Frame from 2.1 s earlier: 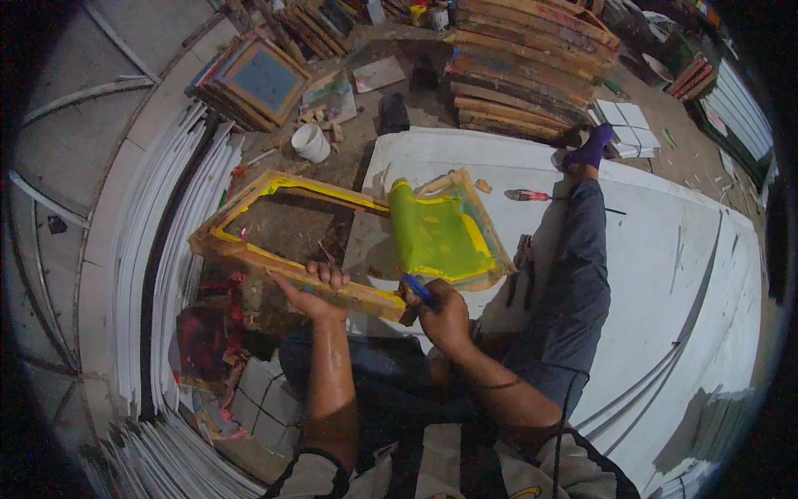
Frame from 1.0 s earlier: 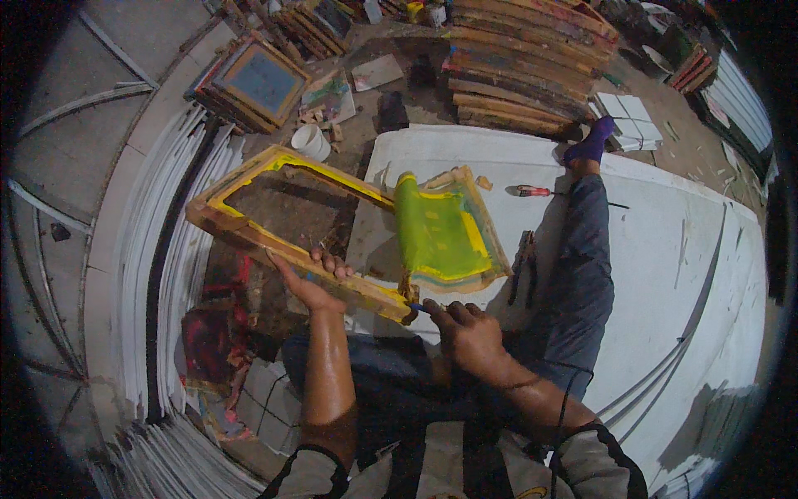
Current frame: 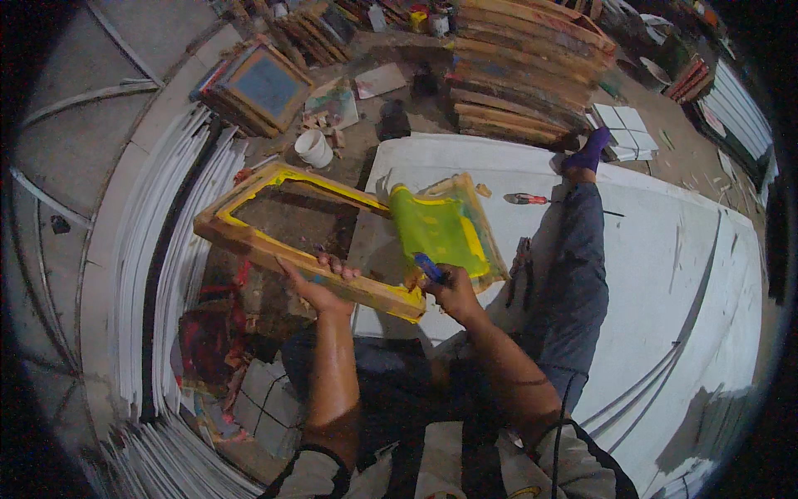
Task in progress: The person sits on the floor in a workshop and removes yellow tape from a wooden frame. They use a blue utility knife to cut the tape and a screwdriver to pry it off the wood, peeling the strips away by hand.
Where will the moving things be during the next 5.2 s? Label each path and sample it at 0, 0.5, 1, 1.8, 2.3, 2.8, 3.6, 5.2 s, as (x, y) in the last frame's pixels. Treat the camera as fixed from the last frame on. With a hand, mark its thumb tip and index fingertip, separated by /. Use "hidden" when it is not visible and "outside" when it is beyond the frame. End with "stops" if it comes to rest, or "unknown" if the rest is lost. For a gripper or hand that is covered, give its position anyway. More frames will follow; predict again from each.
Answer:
green mesh sheet with taped edges: (446, 232) (450, 236) (440, 230) (424, 220) (426, 226) (434, 229) (446, 229) (450, 230)
blue utility knife: (430, 268) (430, 273) (436, 254) (429, 265) (435, 266) (416, 282) (436, 266) (421, 313)
left hand: (274, 264)/(319, 263) (283, 263)/(328, 263) (280, 264)/(325, 265) (269, 278)/(313, 277) (268, 284)/(311, 279) (278, 285)/(324, 282) (291, 289)/(335, 283) (283, 280)/(324, 275)
right hand: (420, 282)/(424, 280) (414, 290)/(422, 283) (422, 267)/(428, 269) (409, 275)/(415, 272) (419, 273)/(428, 270) (407, 295)/(428, 294) (421, 280)/(424, 279) (421, 321)/(428, 311)

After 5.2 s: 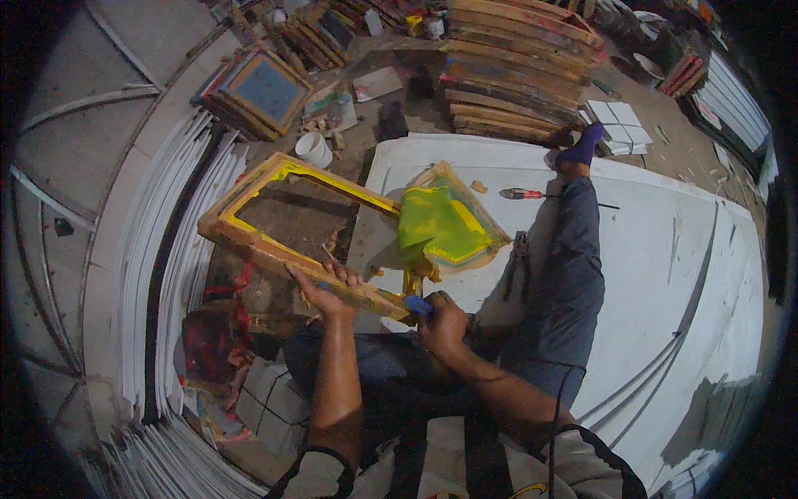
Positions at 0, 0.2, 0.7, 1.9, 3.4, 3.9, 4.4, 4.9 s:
wooden screen frame with yellow tape: (314, 235) (309, 233) (312, 239) (342, 261) (213, 290) (161, 397) (164, 379) (252, 250)
green mesh sheet with taped edges: (446, 225) (442, 231) (442, 230) (416, 248) (309, 230) (216, 311) (222, 339) (222, 339)
blue utility knife: (419, 306) (454, 268) (427, 299) (434, 248) (330, 261) (232, 324) (269, 303) (393, 241)
left hand: (284, 274)/(324, 270) (284, 279)/(324, 277) (262, 262)/(299, 262) (323, 266)/(323, 269) (211, 340)/(206, 330) (180, 434)/(170, 427) (195, 420)/(186, 413) (268, 306)/(269, 298)
right hand: (419, 313)/(426, 303) (437, 275)/(441, 269) (414, 306)/(418, 294) (418, 248)/(408, 258) (334, 274)/(340, 253) (239, 329)/(238, 309) (278, 311)/(279, 299) (398, 245)/(405, 254)

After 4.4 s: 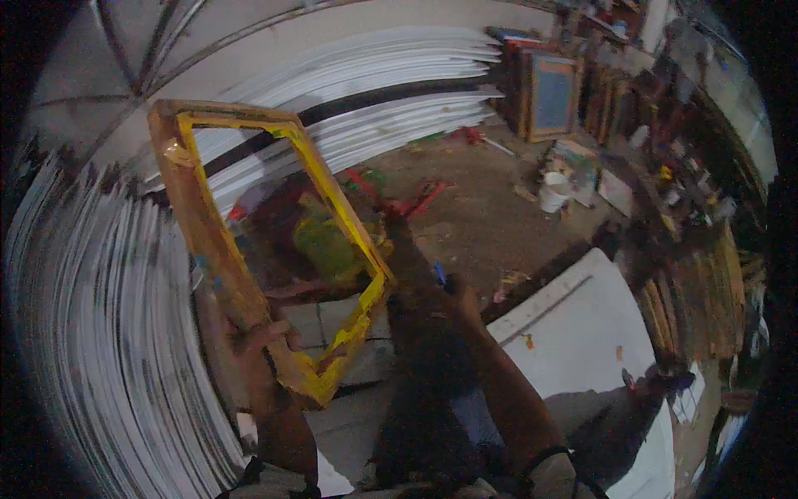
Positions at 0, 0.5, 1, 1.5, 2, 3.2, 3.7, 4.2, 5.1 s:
wooden screen frame with yellow tape: (277, 240) (532, 256) (618, 322) (622, 345) (593, 347) (611, 360) (612, 363) (616, 365) (637, 366)
blue utility knife: (440, 274) (562, 335) (576, 381) (584, 406) stops
strip of yellow tape: hidden hidden hidden hidden hidden hidden (597, 394) (594, 372) (563, 387)
left hand: (275, 327)/(262, 300) (497, 315)/(494, 303) (586, 344)/(588, 324) (605, 355)/(606, 330) (588, 327)/(581, 328) (610, 349)/(598, 332) (615, 354)/(586, 320) (622, 355)/(598, 317) (614, 384)/(615, 340)
right hand: (439, 287)/(446, 276) (562, 341)/(554, 348) (577, 387)/(573, 385) (612, 378)/(595, 370) (580, 398)/(576, 389) (591, 374)/(575, 371) (600, 391)/(575, 388) (602, 360)/(563, 378) (571, 365)/(560, 369)

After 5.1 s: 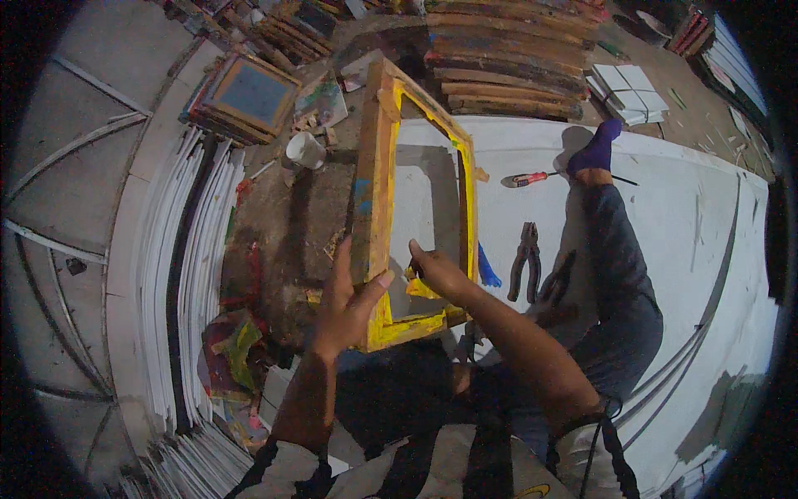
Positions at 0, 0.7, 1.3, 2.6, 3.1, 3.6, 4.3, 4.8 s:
wooden screen frame with yellow tape: (419, 212) (412, 202) (407, 203) (424, 206) (416, 201) (404, 198) (415, 196) (412, 206)
strip of yellow tape: (420, 287) (446, 250) stops
left hand: (386, 273)/(350, 235) (345, 256)/(346, 220) (352, 249)/(332, 210) (383, 254)/(360, 210) (372, 259)/(354, 221) (354, 249)/(333, 219) (358, 234)/(341, 214) (358, 230)/(338, 219)
right hand: (406, 263)/(412, 270) (400, 301)/(396, 294) (394, 294)/(397, 299) (399, 268)/(398, 277) (387, 281)/(387, 289) (370, 282)/(383, 293) (383, 272)/(380, 279) (356, 266)/(348, 271)

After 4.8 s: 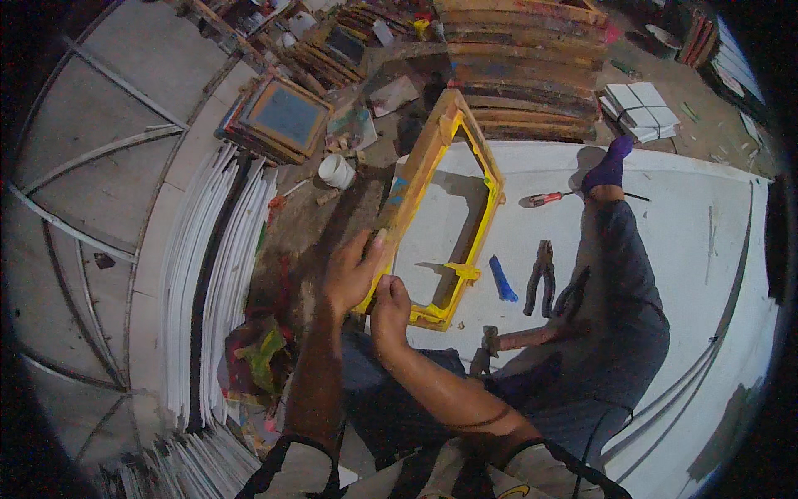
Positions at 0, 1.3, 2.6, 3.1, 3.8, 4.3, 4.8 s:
wooden screen frame with yellow tape: (434, 222) (415, 208) (406, 195) (416, 193) (426, 197) (425, 199) (419, 193)
left hand: (385, 242)/(368, 232) (381, 254)/(359, 257) (373, 217)/(356, 230) (382, 222)/(356, 213) (373, 234)/(349, 245) (388, 248)/(355, 234) (373, 243)/(348, 243)
right hand: (383, 276)/(374, 281) (395, 222)/(369, 221) (386, 204)/(366, 221) (383, 217)/(367, 217) (389, 222)/(368, 220) (379, 221)/(363, 220) (370, 213)/(358, 213)

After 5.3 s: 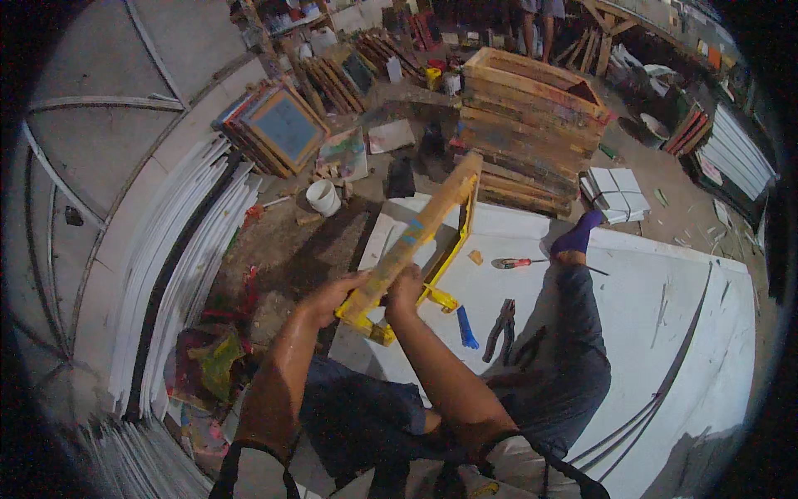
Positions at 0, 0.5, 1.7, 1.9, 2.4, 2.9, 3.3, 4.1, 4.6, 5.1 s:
wooden screen frame with yellow tape: (414, 252) (442, 264) (431, 283) (431, 286) (398, 294) (400, 299) stops
left hand: (363, 265)/(378, 286) (418, 282)/(430, 295) (473, 310)/(473, 321) (463, 316)/(456, 329) (441, 327)/(445, 340) (442, 317)/(446, 332) (446, 332)/(445, 339) (451, 334)/(446, 349) stops
right hand: (401, 260)/(390, 265) (417, 278)/(442, 275) (489, 317)/(480, 323) (474, 325)/(469, 329) (457, 335)/(455, 344) (455, 326)/(454, 338) (454, 327)/(455, 338) (458, 325)/(459, 333) stops

